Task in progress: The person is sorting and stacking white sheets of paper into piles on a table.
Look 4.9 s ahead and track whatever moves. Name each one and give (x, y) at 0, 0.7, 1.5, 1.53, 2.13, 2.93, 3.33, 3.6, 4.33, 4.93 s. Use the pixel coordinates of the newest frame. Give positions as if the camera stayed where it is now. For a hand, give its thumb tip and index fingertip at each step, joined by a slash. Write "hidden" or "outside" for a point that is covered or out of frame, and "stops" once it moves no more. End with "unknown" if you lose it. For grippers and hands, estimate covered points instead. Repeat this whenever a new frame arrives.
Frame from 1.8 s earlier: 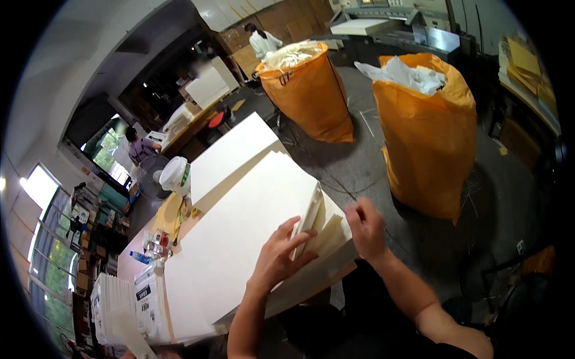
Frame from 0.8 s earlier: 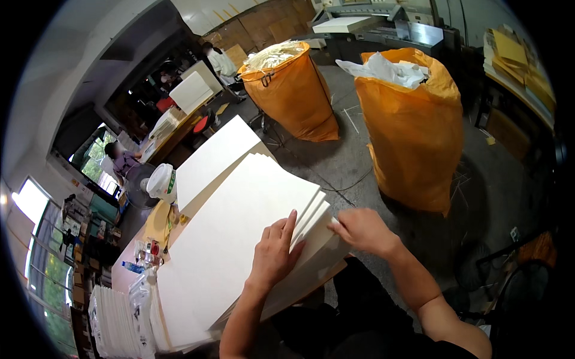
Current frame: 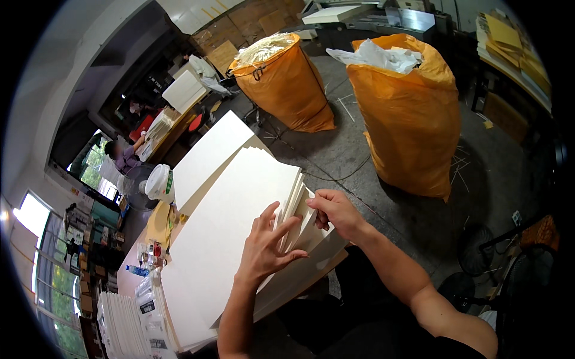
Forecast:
batch of white paper sheets: (234, 223) (241, 220) (240, 219) (239, 218) (236, 220) (221, 233) (216, 243) (213, 260) (222, 267) (136, 311)
left hand: (308, 250)/(298, 220) (290, 240)/(303, 224) (293, 243)/(299, 223) (294, 245)/(299, 223) (293, 242)/(300, 223) (306, 250)/(315, 224) (222, 305)/(213, 296) (228, 318)/(225, 313) (233, 326)/(239, 310) (194, 345)/(191, 338)
right hand: (308, 199)/(317, 211) (312, 205)/(321, 215) (308, 200)/(320, 212) (308, 200)/(320, 212) (309, 199)/(321, 213) (313, 263)/(302, 247) (312, 256)/(319, 238) (324, 256)/(327, 223) (291, 245)/(288, 227) (182, 315)/(189, 301)

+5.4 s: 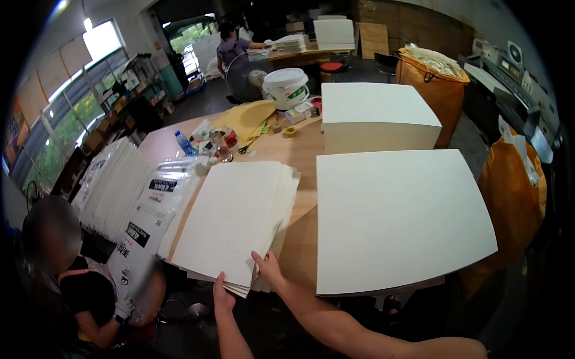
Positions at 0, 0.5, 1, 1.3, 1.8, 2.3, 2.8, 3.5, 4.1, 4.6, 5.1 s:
batch of white paper sheets: (234, 220) (257, 223) stops
batch of white paper sheets: (400, 220) (400, 220) (409, 211) (407, 207) (402, 204) (399, 199) stops
left hand: (223, 271)/(227, 266) (252, 274)/(248, 263) (454, 247)/(461, 242) (462, 250)/(467, 238) (462, 250)/(468, 227) (459, 259)/(469, 237) (459, 252)/(474, 237) (457, 257)/(472, 234) (456, 253)/(472, 230) (464, 238)/(476, 232) (463, 260)/(474, 235)
right hand: (255, 253)/(260, 251) (468, 275)/(467, 279) (489, 239)/(488, 254) (493, 225)/(493, 235) (500, 217)/(497, 231) (500, 215)/(496, 230) (500, 215)/(497, 230) (498, 242)/(497, 246) (485, 255)/(482, 251) (497, 224)/(493, 236) (499, 220)/(495, 234)

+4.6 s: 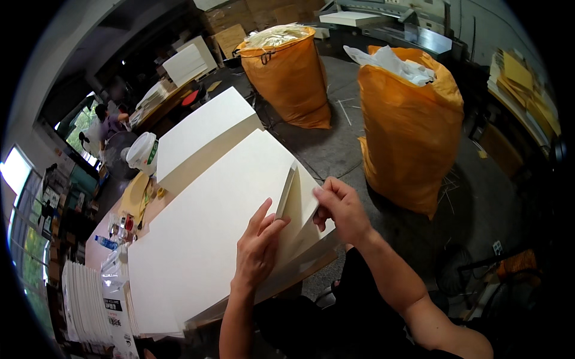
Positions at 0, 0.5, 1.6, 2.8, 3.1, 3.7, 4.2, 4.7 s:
batch of white paper sheets: (225, 215) (228, 214) (230, 212) (244, 211) (241, 210) (231, 211) (235, 206) (233, 207)
left hand: (276, 231)/(287, 218) (297, 249)/(286, 223) (287, 238)/(291, 221) (294, 249)/(303, 222) (295, 238)/(291, 208) (284, 230)/(299, 214) (298, 249)/(294, 219) (286, 233)/(300, 216)
right hand: (308, 196)/(321, 206) (312, 187)/(318, 205) (310, 186)/(318, 203) (312, 253)/(300, 238) (322, 236)/(318, 228) (316, 195)/(325, 209) (315, 190)/(321, 207) (310, 197)/(320, 211)

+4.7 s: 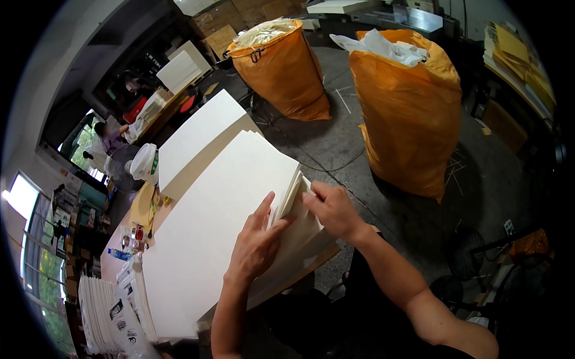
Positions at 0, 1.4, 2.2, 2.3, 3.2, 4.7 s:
left hand: (281, 232)/(293, 215) (280, 233)/(293, 214) (299, 240)/(310, 213) (299, 235)/(296, 202) (284, 226)/(298, 208) (297, 243)/(294, 216)
right hand: (300, 195)/(312, 208) (306, 191)/(314, 206) (316, 248)/(305, 231) (313, 245)/(303, 229) (311, 196)/(320, 208) (309, 192)/(316, 208)

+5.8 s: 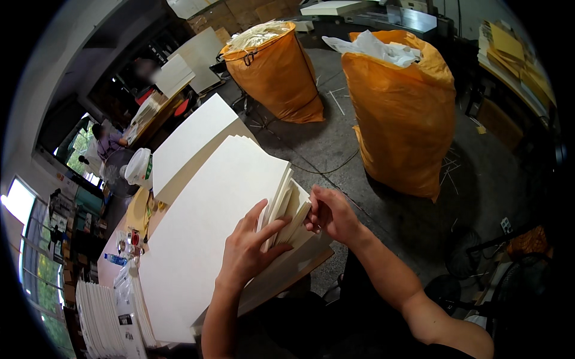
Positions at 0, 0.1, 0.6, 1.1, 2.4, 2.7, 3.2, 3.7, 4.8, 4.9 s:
left hand: (287, 246)/(288, 219) (282, 241)/(287, 218) (286, 248)/(285, 221) (300, 247)/(311, 221) (280, 233)/(288, 218) (289, 251)/(288, 220) (275, 239)/(290, 217) (286, 249)/(287, 223) (279, 241)/(292, 221) (276, 237)/(292, 221)
right hand: (317, 187)/(318, 209) (312, 193)/(315, 211) (303, 194)/(310, 209) (313, 253)/(299, 237) (308, 196)/(320, 211) (305, 195)/(315, 210) (307, 200)/(315, 214) (300, 198)/(309, 213) (306, 204)/(316, 217) (304, 205)/(314, 218)

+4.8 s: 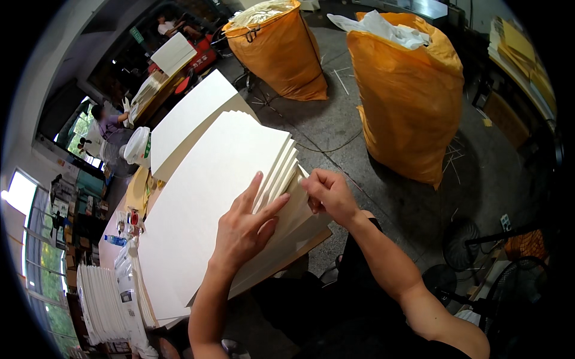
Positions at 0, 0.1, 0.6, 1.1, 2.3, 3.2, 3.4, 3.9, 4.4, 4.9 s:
batch of white paper sheets: (216, 188) (216, 188) (217, 187) (199, 211) (210, 245) (124, 277) (123, 276) (157, 276) stops
left hand: (275, 220)/(289, 199) (272, 216)/(289, 199) (285, 228)/(289, 201) (299, 227)/(311, 203) (210, 297)/(233, 281) (164, 319)/(154, 311) (157, 318)/(153, 314) (182, 311)/(182, 307) (186, 319)/(186, 316) (187, 294)/(186, 282)
right hand: (304, 181)/(314, 196) (303, 183)/(313, 197) (311, 175)/(320, 191) (303, 242)/(293, 218) (323, 228)/(311, 210) (158, 261)/(154, 241) (146, 265)/(146, 258) (178, 266)/(190, 260) (337, 260)/(337, 255) (374, 268)/(376, 266)

